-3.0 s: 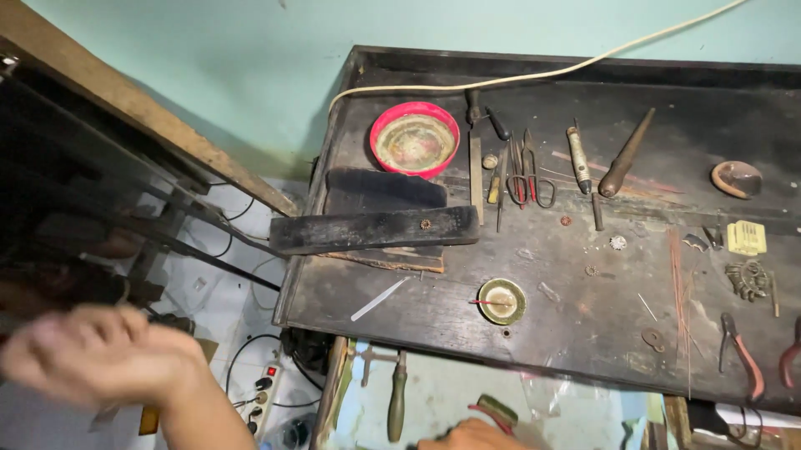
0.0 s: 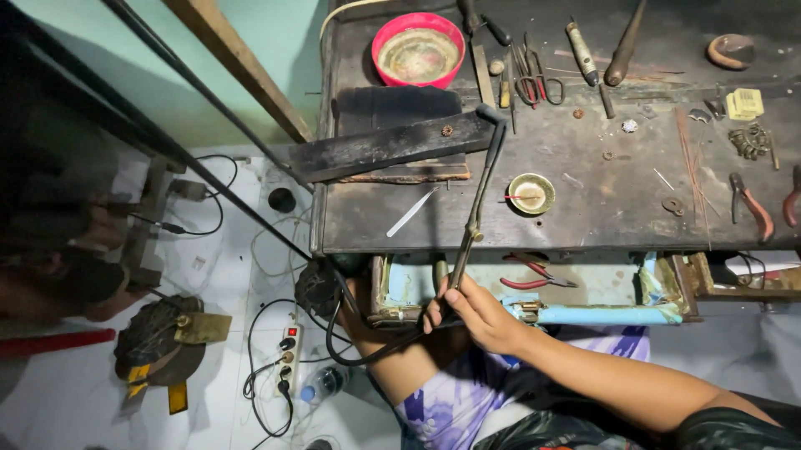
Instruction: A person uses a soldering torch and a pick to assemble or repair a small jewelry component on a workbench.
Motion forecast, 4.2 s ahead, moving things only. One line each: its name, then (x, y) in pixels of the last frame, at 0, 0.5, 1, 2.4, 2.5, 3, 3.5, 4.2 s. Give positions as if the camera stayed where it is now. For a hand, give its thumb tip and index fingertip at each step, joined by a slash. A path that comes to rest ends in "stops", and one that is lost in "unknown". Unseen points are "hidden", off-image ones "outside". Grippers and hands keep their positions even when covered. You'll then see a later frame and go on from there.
metal soldering torch with hose: (472, 231) (476, 227) (483, 236) (576, 268) (583, 267) (619, 308) (616, 320) (523, 320)
wooden drawer with light blue lining: (526, 290) (526, 290) (526, 290) (526, 290) (535, 288) (548, 311) (566, 320) (566, 320)
right hand: (436, 297)/(422, 301) (441, 295)/(427, 302) (453, 300)/(440, 305) (566, 324)/(552, 338) (571, 323)/(555, 338) (577, 352)/(558, 357) (570, 372)/(549, 376) (525, 379)/(524, 384)

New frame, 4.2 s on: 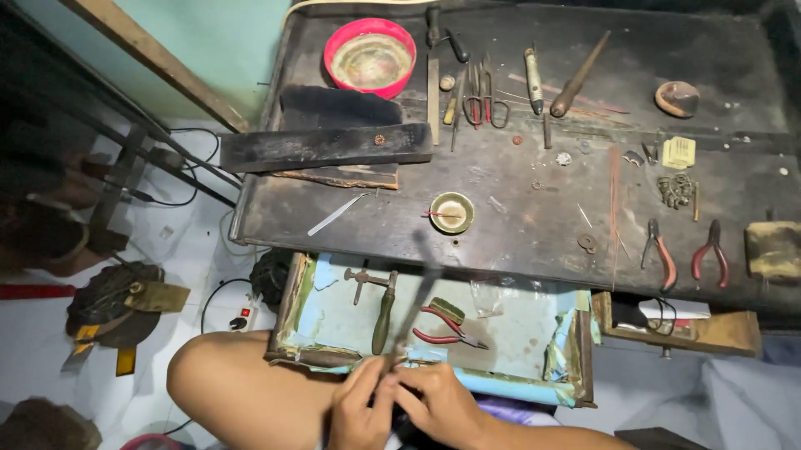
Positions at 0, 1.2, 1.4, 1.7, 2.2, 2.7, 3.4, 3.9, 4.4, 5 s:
metal soldering torch with hose: (404, 331) (114, 299) (84, 321) (109, 311) (155, 308) (424, 253) (407, 234) (409, 244) (444, 253) (431, 252)
wooden drawer with light blue lining: (432, 330) (432, 330) (432, 330) (431, 339) (438, 299) stops
green lighter: hidden (408, 276) (417, 303) (392, 370) (402, 288) (409, 321) (393, 277) (383, 282) (345, 256) (396, 194)
left hand: (386, 375)/(393, 358) (137, 327)/(163, 323) (124, 338)/(153, 334) (145, 339)/(168, 332) (214, 339)/(206, 317) (426, 320)/(429, 317) (412, 274)/(424, 260) (408, 271)/(417, 267) (372, 250)/(381, 251) (395, 173)/(415, 199)
right hand: (391, 388)/(391, 392) (427, 301)/(422, 281) (437, 325)/(428, 313) (405, 415)/(407, 382) (415, 317)/(419, 301) (438, 309)/(435, 295) (410, 305)/(427, 260) (397, 330)/(406, 343) (427, 295)/(417, 269) (429, 298)/(444, 256)

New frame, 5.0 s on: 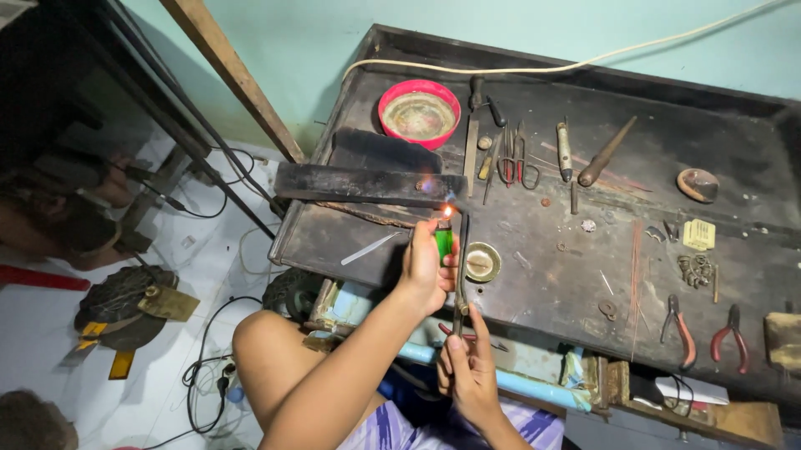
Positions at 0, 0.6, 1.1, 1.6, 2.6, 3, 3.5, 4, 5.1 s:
metal soldering torch with hose: (461, 297) (438, 284) (390, 257) (402, 249) (394, 252) (405, 244) (393, 235) (384, 241) (404, 239)
green lighter: (443, 240) (390, 313) hidden hidden (392, 278) stops
left hand: (437, 220)/(454, 246) (411, 315)/(392, 297) (384, 284)/(381, 259) (390, 279)/(394, 254) (384, 281)/(387, 259) (392, 275)/(396, 253) (382, 264)/(386, 241) (372, 273)/(378, 250) (388, 271)/(395, 247)
right hand: (454, 343)/(472, 304) (432, 325)/(447, 285) (432, 334)/(434, 291) (484, 329)/(480, 320) (488, 335)/(481, 324) stops

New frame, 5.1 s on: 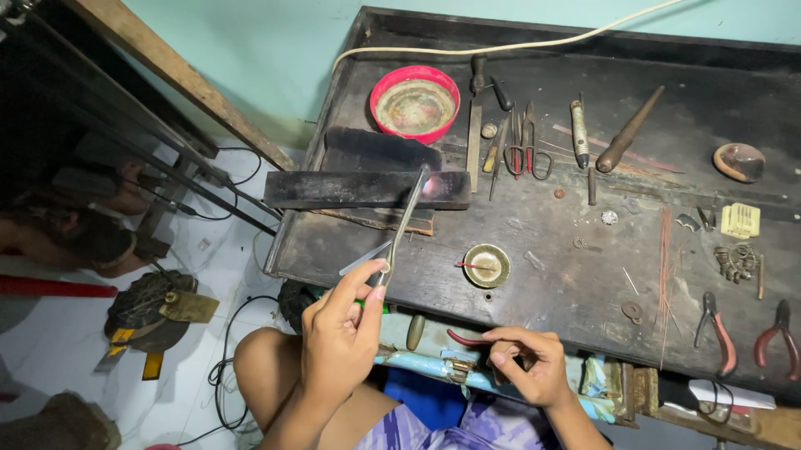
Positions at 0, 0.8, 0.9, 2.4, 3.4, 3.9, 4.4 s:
metal soldering torch with hose: (390, 256) (384, 264) (387, 262) (384, 253) (383, 262) (371, 252) (377, 262)
left hand: (375, 293)/(381, 266) (370, 302)/(376, 276) (373, 297)/(379, 272) (371, 285)/(378, 261) (370, 296)/(376, 272) (358, 285)/(364, 260) (362, 300)/(368, 275)

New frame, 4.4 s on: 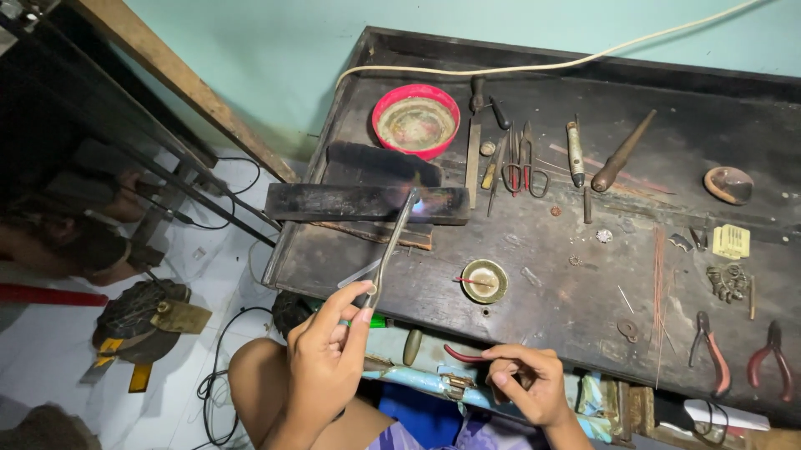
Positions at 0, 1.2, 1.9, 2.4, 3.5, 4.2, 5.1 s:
metal soldering torch with hose: (378, 276) (377, 285) (371, 268) (371, 291) (367, 284) (387, 266) (381, 289)
left hand: (363, 314)/(369, 289) (361, 323)/(367, 298) (357, 300)/(361, 275) (354, 329)/(359, 301) (352, 321)/(358, 294) (369, 301)/(377, 276) (364, 326)/(371, 303)

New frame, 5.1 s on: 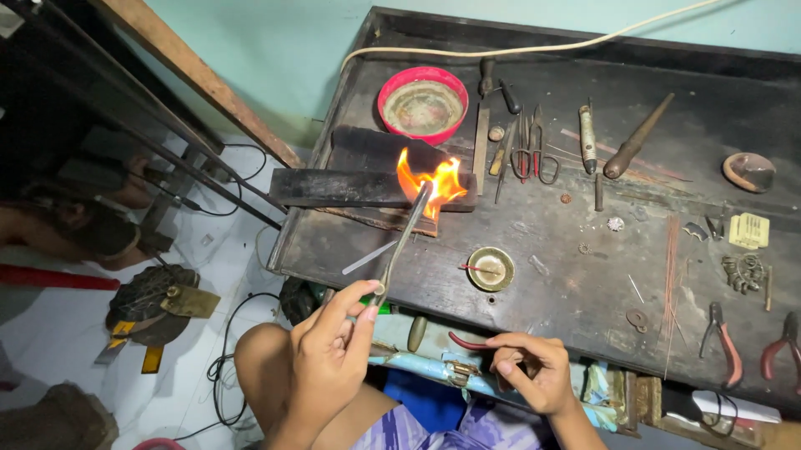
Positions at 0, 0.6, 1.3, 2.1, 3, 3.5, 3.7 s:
metal soldering torch with hose: (386, 276) (372, 240) (385, 281) (372, 268) (378, 274) (397, 263) (393, 251)
left hand: (368, 312)/(375, 289) (359, 273)/(364, 247) (368, 312)/(376, 288) (357, 302)/(362, 276) (361, 310)/(365, 285) (378, 297)/(387, 271) (375, 284)/(384, 262)

